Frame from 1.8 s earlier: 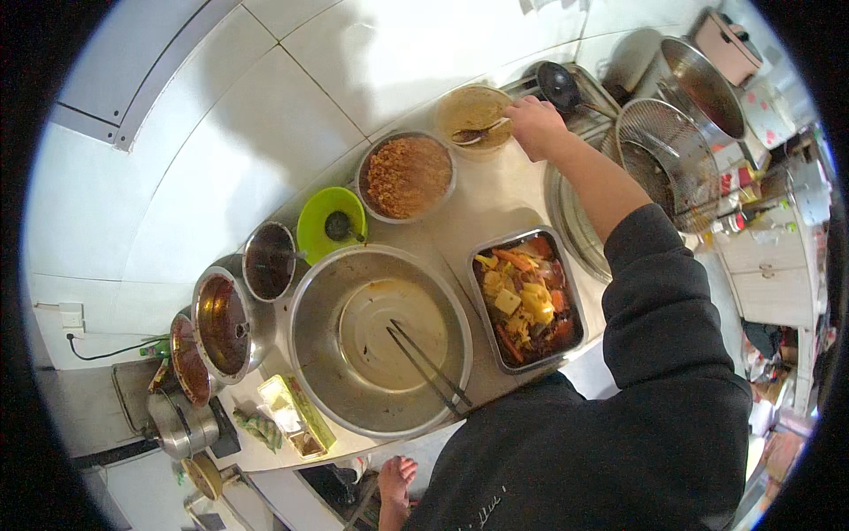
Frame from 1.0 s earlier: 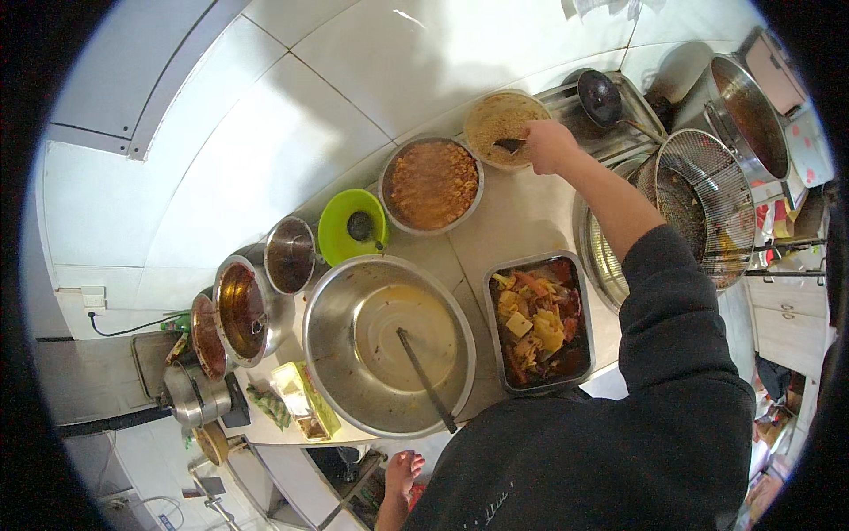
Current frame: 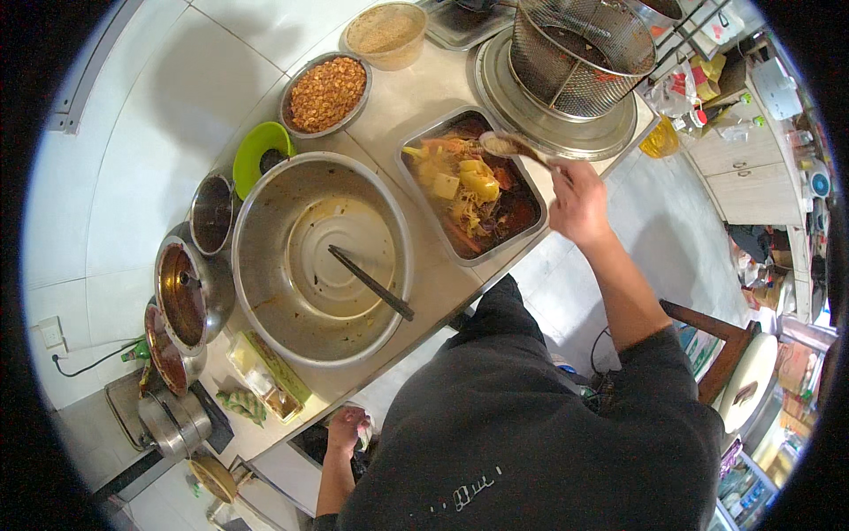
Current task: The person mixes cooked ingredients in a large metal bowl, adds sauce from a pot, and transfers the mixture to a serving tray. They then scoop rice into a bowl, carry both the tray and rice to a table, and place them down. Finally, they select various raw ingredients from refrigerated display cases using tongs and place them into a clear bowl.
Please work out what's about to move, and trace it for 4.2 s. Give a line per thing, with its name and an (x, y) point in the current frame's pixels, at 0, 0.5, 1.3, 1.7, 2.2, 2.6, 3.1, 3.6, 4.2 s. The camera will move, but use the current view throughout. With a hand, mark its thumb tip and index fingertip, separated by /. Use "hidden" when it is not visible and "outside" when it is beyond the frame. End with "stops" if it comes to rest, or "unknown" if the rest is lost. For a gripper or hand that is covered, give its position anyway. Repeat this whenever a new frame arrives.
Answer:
metal spoon: (517, 150) (485, 78) (333, 84) (395, 58) (499, 157) (450, 93) (313, 111) hidden hidden
left hand: (362, 414)/(364, 412) (383, 402)/(390, 402) (423, 415)/(427, 415) (389, 412)/(390, 400) (361, 414)/(363, 408) (396, 414)/(398, 408) (443, 426)/(441, 415) (393, 474)/(393, 468) (394, 493)/(400, 486)
right hand: (558, 186)/(551, 171) (526, 130)/(518, 117) (366, 93)/(363, 90) (465, 86)/(466, 84) (542, 201)/(533, 179) (504, 132)/(499, 126) (365, 98)/(356, 82) (369, 476)/(369, 485) (291, 480)/(298, 486)

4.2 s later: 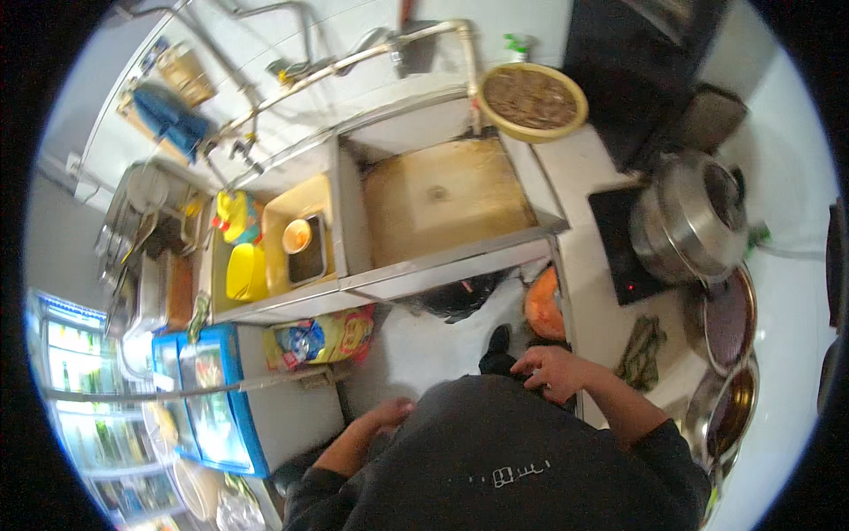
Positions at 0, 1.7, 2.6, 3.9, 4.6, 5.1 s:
yellow basin of sliced meat: (532, 101) (500, 152) (444, 205) stops
black sterilizer cabinet door: (637, 73) (637, 73) (637, 73) (637, 73) (637, 73) (631, 19)
left hand: (411, 410)/(411, 410) (446, 167)/(442, 171) (393, 231)/(392, 231) (461, 245)/(468, 240) (450, 241)/(463, 233) (443, 221)/(452, 213)
right hand: (544, 394)/(527, 388) (562, 182)/(564, 177) (507, 246)/(488, 248) outside (663, 12)/outside (710, 43)/(711, 31)

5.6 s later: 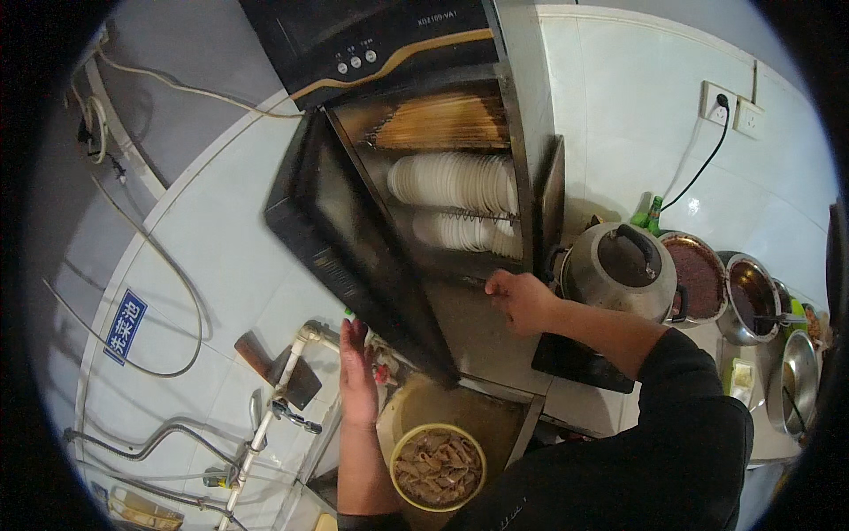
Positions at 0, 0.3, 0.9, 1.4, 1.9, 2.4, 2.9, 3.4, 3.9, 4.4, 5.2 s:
black sterilizer cabinet door: (356, 246) (312, 254) stops
small white bowl: hidden hidden hidden (507, 180) (500, 190) (496, 198) (435, 281) (428, 451) (427, 453) (423, 455) (415, 475)
left hand: (343, 353)/(347, 323) (329, 366)/(324, 347) (422, 388)/(426, 384) (491, 216)/(497, 202) (487, 210)/(492, 201) (477, 192)/(471, 199) (390, 294)/(423, 272) (381, 458)/(417, 438) (383, 466)/(415, 441) (382, 470)/(412, 444) (378, 488)/(407, 459)
right hand: (505, 321)/(494, 303) (492, 299)/(492, 292) (495, 262)/(490, 247) (473, 255)/(467, 217) (487, 265)/(475, 251) (465, 248)/(469, 240) (482, 294)/(465, 278) (451, 145)/(446, 126) (456, 134)/(447, 110) (450, 130)/(439, 105) (432, 223)/(418, 219)

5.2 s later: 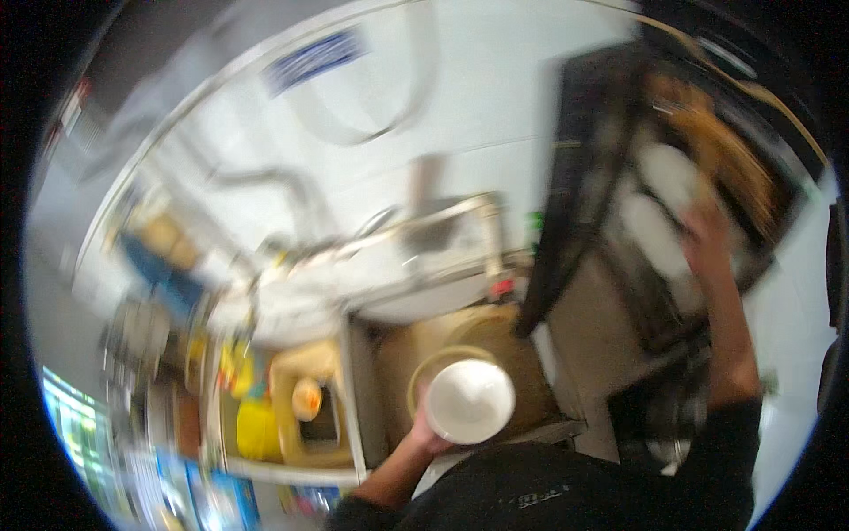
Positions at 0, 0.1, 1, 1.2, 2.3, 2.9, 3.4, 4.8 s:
small white bowl: (470, 401) (456, 404) (481, 430) (508, 429) (445, 396) (473, 436) outside hidden
pair of wooden chopsticks: (704, 179) (666, 237) (521, 375) (464, 368) (483, 400) (502, 432) (574, 518) hidden
left hand: (423, 380)/(465, 377) (407, 387)/(455, 375) (419, 397)/(477, 392) (440, 386)/(497, 379) (386, 375)/(433, 364) (409, 394)/(471, 387) (540, 514)/(555, 524) unknown
right hand: (679, 229)/(673, 213) (631, 295)/(636, 302) (552, 420)/(535, 405) (529, 433)/(512, 414) (744, 137)/(740, 66) (589, 442)/(566, 441) outside unknown

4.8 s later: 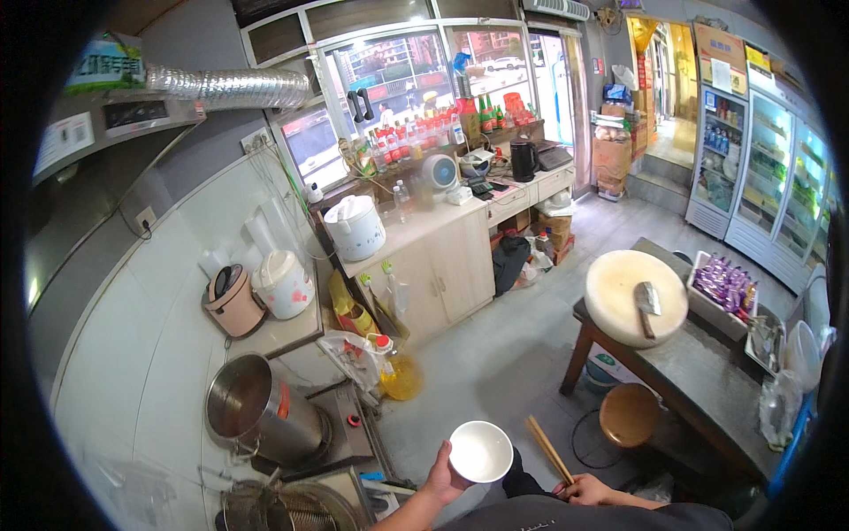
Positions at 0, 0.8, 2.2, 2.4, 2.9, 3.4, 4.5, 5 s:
small white bowl: (480, 451) (369, 302) (335, 258) (334, 259) (333, 262) (336, 253) (330, 247) (338, 259)
pair of wooden chopsticks: (552, 453) (418, 284) (386, 196) (385, 204) (389, 205) stops
white rice paddle: hidden hidden (377, 194) (377, 194) (375, 206) (369, 180) (385, 221) (354, 194)
left hand: (445, 441)/(472, 439) (347, 298)/(370, 294) (317, 253)/(328, 260) (315, 254)/(326, 260) (315, 252)/(324, 264) (318, 245)/(328, 254) (314, 234)/(325, 246) (320, 257)/(330, 261)
right hand: (568, 501)/(559, 502) (450, 303)/(439, 306) (395, 209)/(390, 206) (391, 216)/(389, 215) (387, 223)/(385, 223) (382, 198)/(378, 198) (383, 249)/(382, 248) (371, 222)/(366, 219)

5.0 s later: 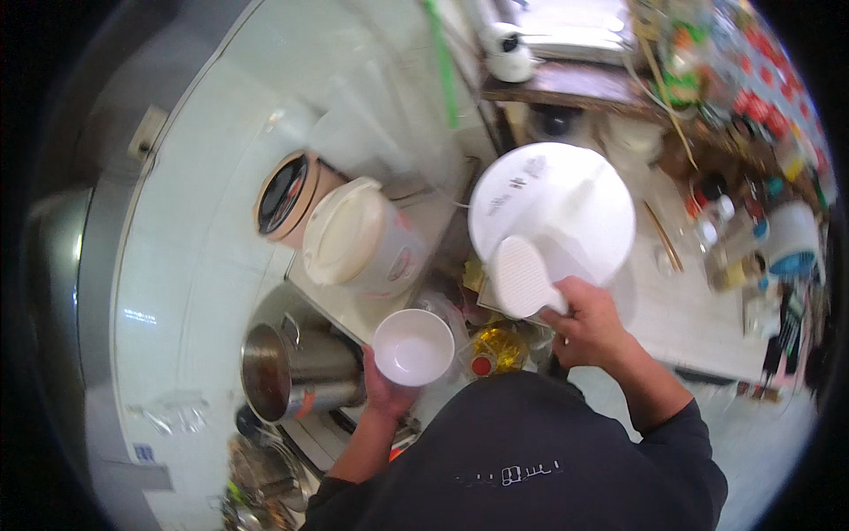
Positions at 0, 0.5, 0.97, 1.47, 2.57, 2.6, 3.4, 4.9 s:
small white bowl: (413, 348) (336, 353) (311, 388) (298, 361) (291, 278) (291, 277) (306, 241) (277, 276)
white rice paddle: (528, 281) (280, 260) (313, 234) (288, 71) (315, 242) (315, 242) (284, 213) (313, 234)
cream rice cooker lid: (342, 231) (341, 232) (348, 224) (335, 139) stops
left hand: (364, 345)/(404, 326) (304, 357)/(331, 340) (285, 406)/(304, 382) (270, 376)/(287, 351) (266, 297)/(286, 269) (265, 297)/(286, 269) (283, 244)/(305, 232) (249, 294)/(271, 271)
right hand: (549, 321)/(546, 297) (338, 252)/(333, 248) (334, 216)/(333, 226) (310, 97)/(311, 94) (375, 236)/(365, 227) (377, 240)/(367, 230) (341, 205)/(339, 201) (376, 236)/(371, 231)

